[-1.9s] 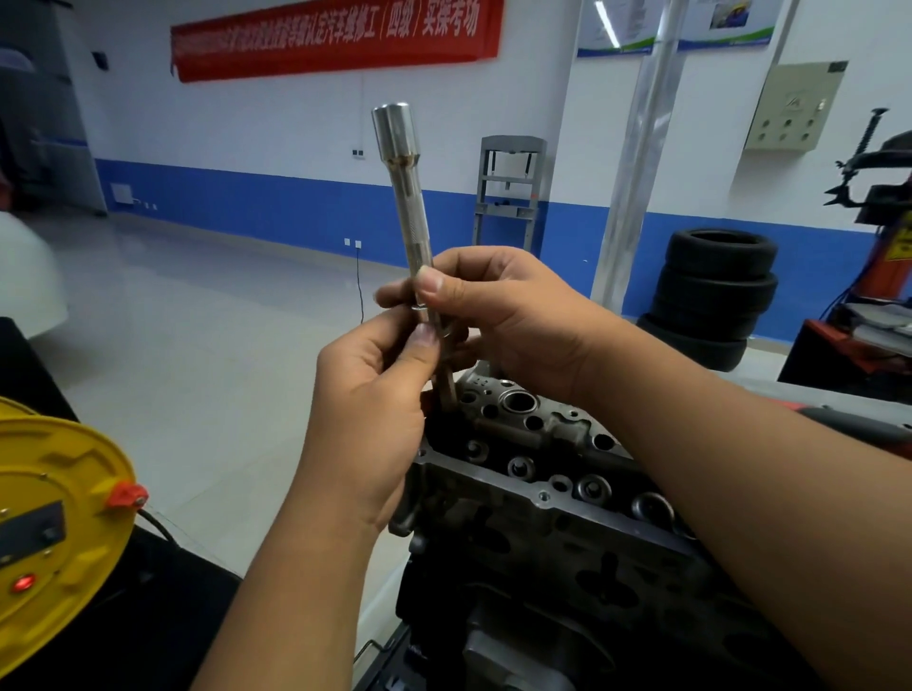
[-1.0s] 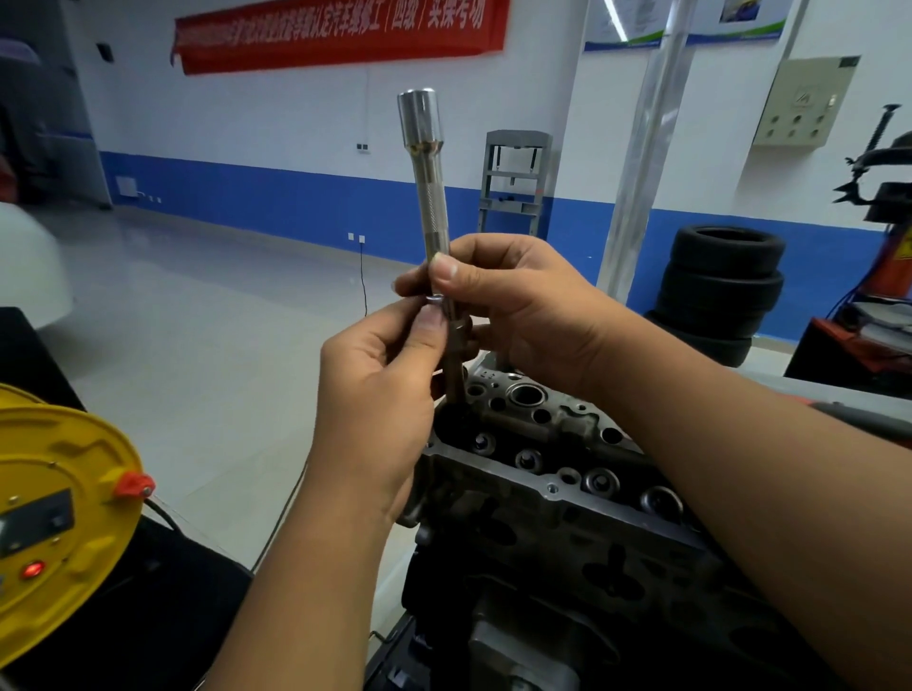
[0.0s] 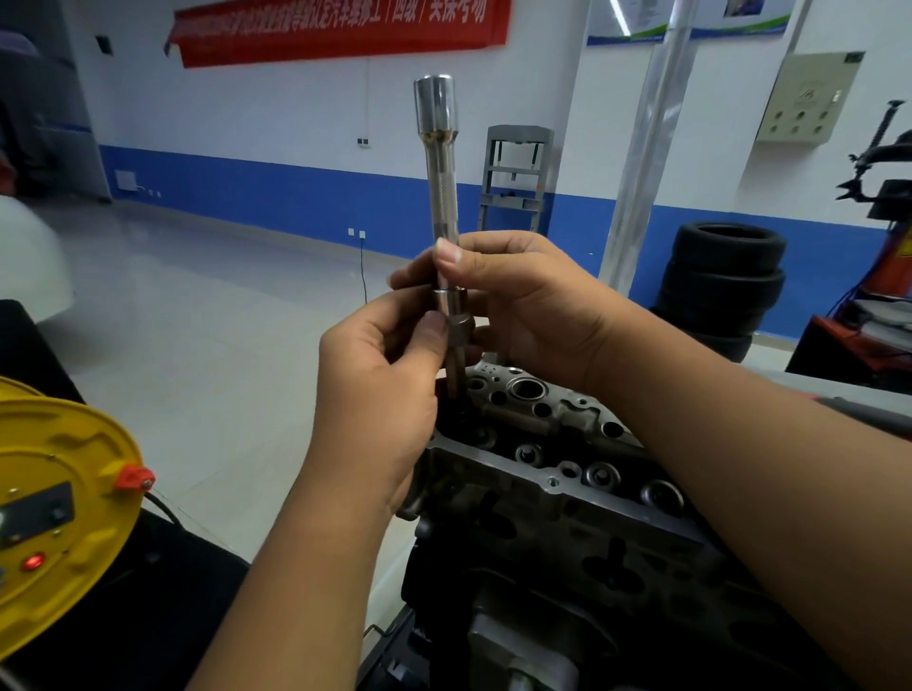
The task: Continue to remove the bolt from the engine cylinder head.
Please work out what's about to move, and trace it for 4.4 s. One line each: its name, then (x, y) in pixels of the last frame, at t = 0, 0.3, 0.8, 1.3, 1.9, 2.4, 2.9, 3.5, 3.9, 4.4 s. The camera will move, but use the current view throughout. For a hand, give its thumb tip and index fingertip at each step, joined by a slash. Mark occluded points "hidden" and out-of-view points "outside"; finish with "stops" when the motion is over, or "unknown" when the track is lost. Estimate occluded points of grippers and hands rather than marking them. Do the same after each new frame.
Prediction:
chrome extension bar with bit socket: (446, 232) (446, 231) (443, 230) (441, 233) (416, 235) (443, 230) (463, 231) (456, 232) (453, 232) (446, 234)
left hand: (437, 306)/(457, 282) (443, 297)/(467, 283) (438, 304)/(459, 280) (451, 306)/(460, 291) (461, 305)/(470, 296) (439, 300)/(475, 284) (457, 309)/(467, 268) (477, 321)/(463, 281) (478, 325)/(458, 297) (473, 314)/(456, 300)

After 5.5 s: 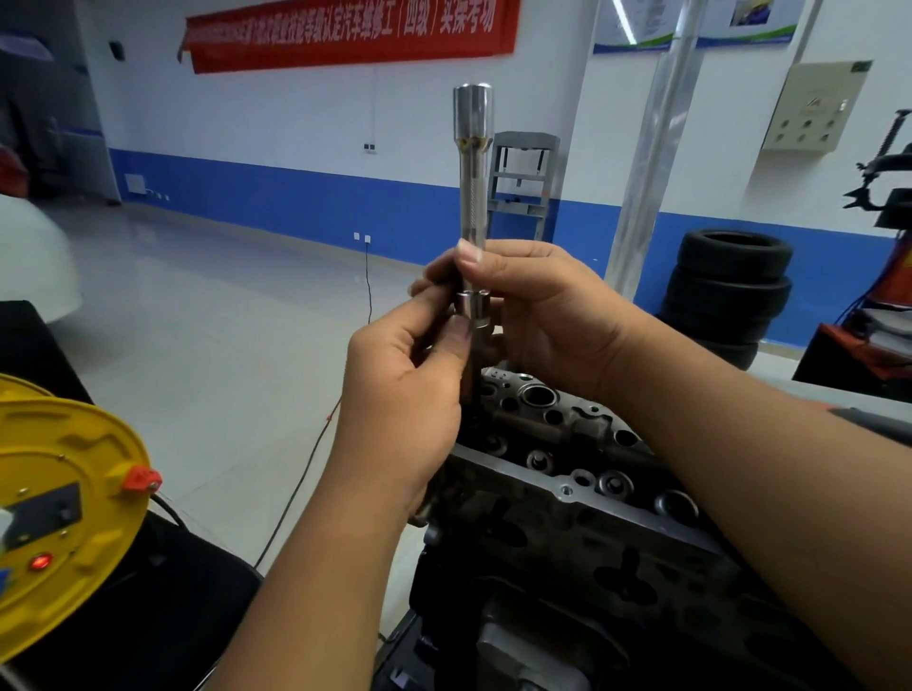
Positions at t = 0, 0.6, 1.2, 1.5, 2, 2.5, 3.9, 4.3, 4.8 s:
left hand: (467, 309)/(480, 263) (482, 319)/(468, 296) (477, 293)/(477, 281) (490, 315)/(470, 293) (484, 313)/(471, 288) (472, 300)/(484, 276) (463, 313)/(489, 302) (460, 312)/(488, 305) (477, 319)/(474, 305)
right hand: (450, 258)/(427, 283) (445, 269)/(430, 293) (444, 282)/(432, 296) (441, 283)/(439, 298) (443, 275)/(431, 297) (441, 273)/(435, 300) (447, 269)/(443, 296) (450, 266)/(442, 295) (448, 261)/(435, 295)

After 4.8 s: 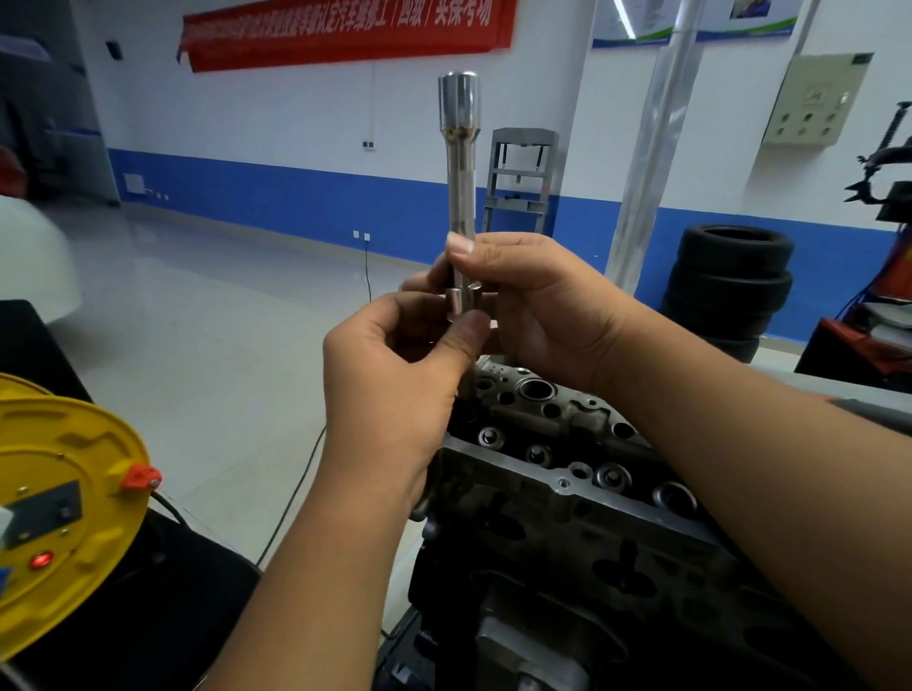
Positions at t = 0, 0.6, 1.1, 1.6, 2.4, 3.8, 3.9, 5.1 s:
left hand: (474, 312)/(470, 298) (457, 294)/(487, 284) (471, 298)/(477, 276) (478, 308)/(462, 285) (474, 308)/(474, 290) (467, 313)/(494, 283) (476, 317)/(484, 280) (478, 316)/(478, 298)
right hand: (443, 253)/(430, 287) (442, 252)/(434, 286) (439, 272)/(433, 292) (438, 272)/(430, 293) (440, 266)/(434, 291) (449, 256)/(438, 283) stops

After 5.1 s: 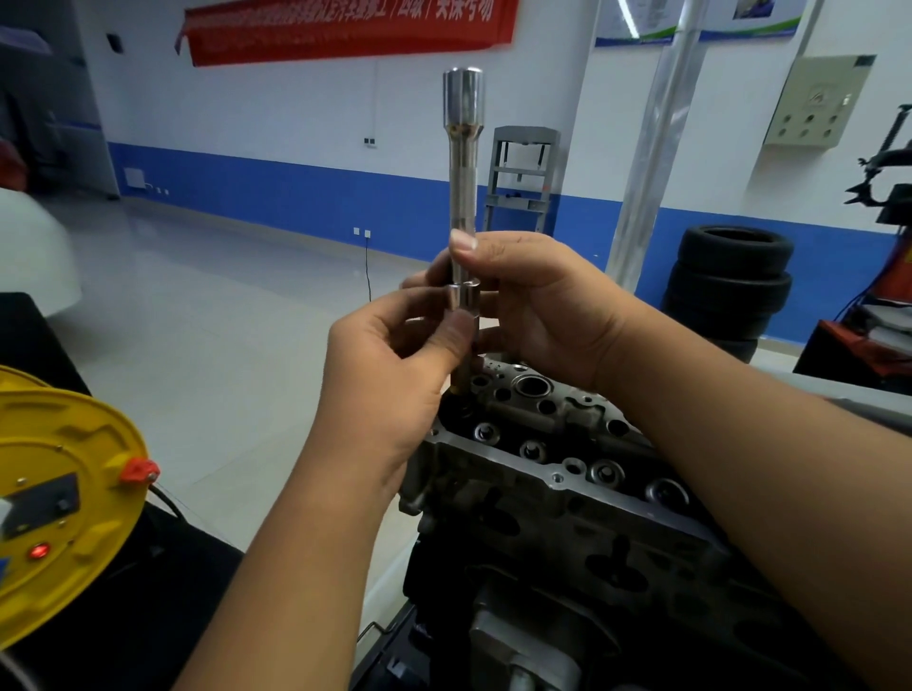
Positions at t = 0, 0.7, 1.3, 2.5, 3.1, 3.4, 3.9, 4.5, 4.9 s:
left hand: (474, 313)/(475, 295) (461, 343)/(480, 305) (471, 366)/(471, 327) (493, 361)/(461, 338) (460, 367)/(475, 328) (474, 356)/(484, 334) (474, 358)/(483, 333) (485, 354)/(478, 342) (484, 353)/(476, 337)
right hand: (444, 250)/(427, 286) (448, 251)/(435, 282) (445, 250)/(428, 289) (444, 254)/(429, 290) (445, 258)/(436, 289) (445, 258)/(436, 289) (443, 264)/(436, 289) (433, 276)/(428, 293) (436, 274)/(431, 292)

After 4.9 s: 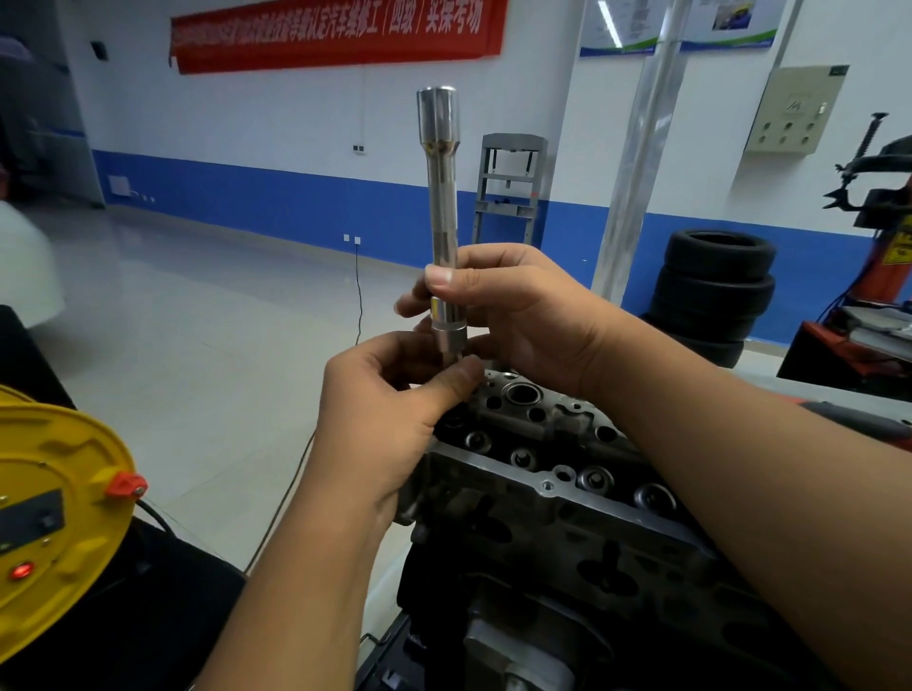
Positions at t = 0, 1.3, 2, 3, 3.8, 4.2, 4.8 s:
chrome extension bar with bit socket: (445, 241) (441, 238) (467, 240) (457, 237) (445, 237) stops
left hand: (474, 362)/(466, 346) (478, 361)/(463, 346) (463, 358)/(465, 345) (477, 352)/(476, 343) (455, 361)/(458, 351) (450, 355)/(482, 351) (466, 362)/(459, 348)
right hand: (425, 285)/(421, 303) (422, 267)/(421, 277) (427, 272)/(451, 274) (431, 260)/(439, 279) (435, 251)/(426, 281) (432, 252)/(432, 280) (429, 270)/(427, 288)

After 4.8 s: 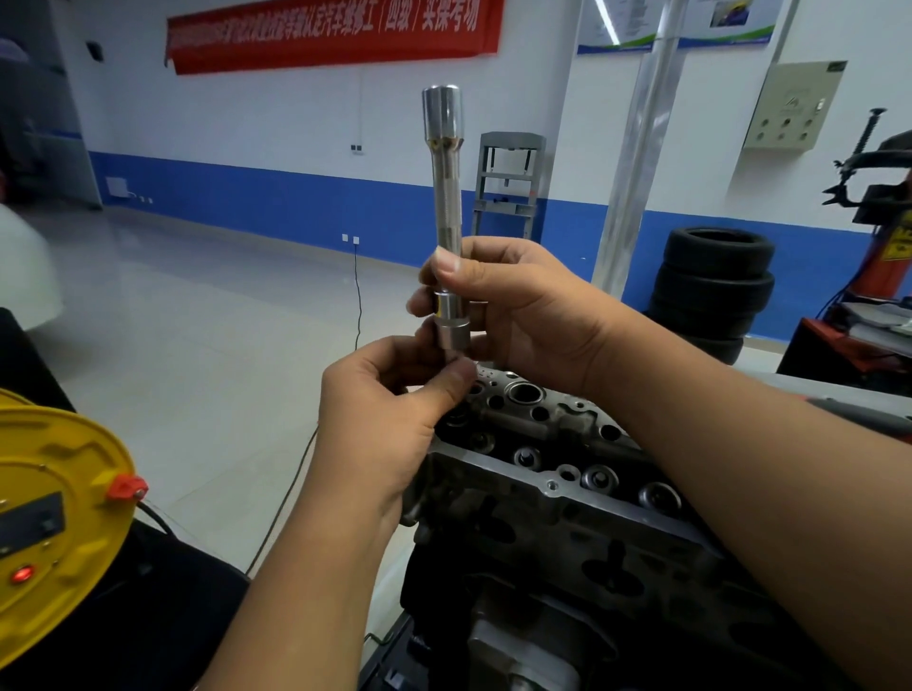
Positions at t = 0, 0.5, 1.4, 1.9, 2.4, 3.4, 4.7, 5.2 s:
left hand: (469, 362)/(462, 348) (470, 363)/(458, 348) (470, 360)/(470, 348) (463, 357)/(481, 351) (455, 355)/(485, 347) (458, 358)/(470, 348) (473, 373)/(473, 363) (486, 375)/(464, 365)
right hand: (431, 268)/(429, 288) (431, 272)/(435, 286) (432, 267)/(438, 285) (434, 266)/(447, 281) (435, 257)/(446, 280) (435, 271)/(447, 278) (427, 281)/(437, 290) (424, 278)/(430, 290)

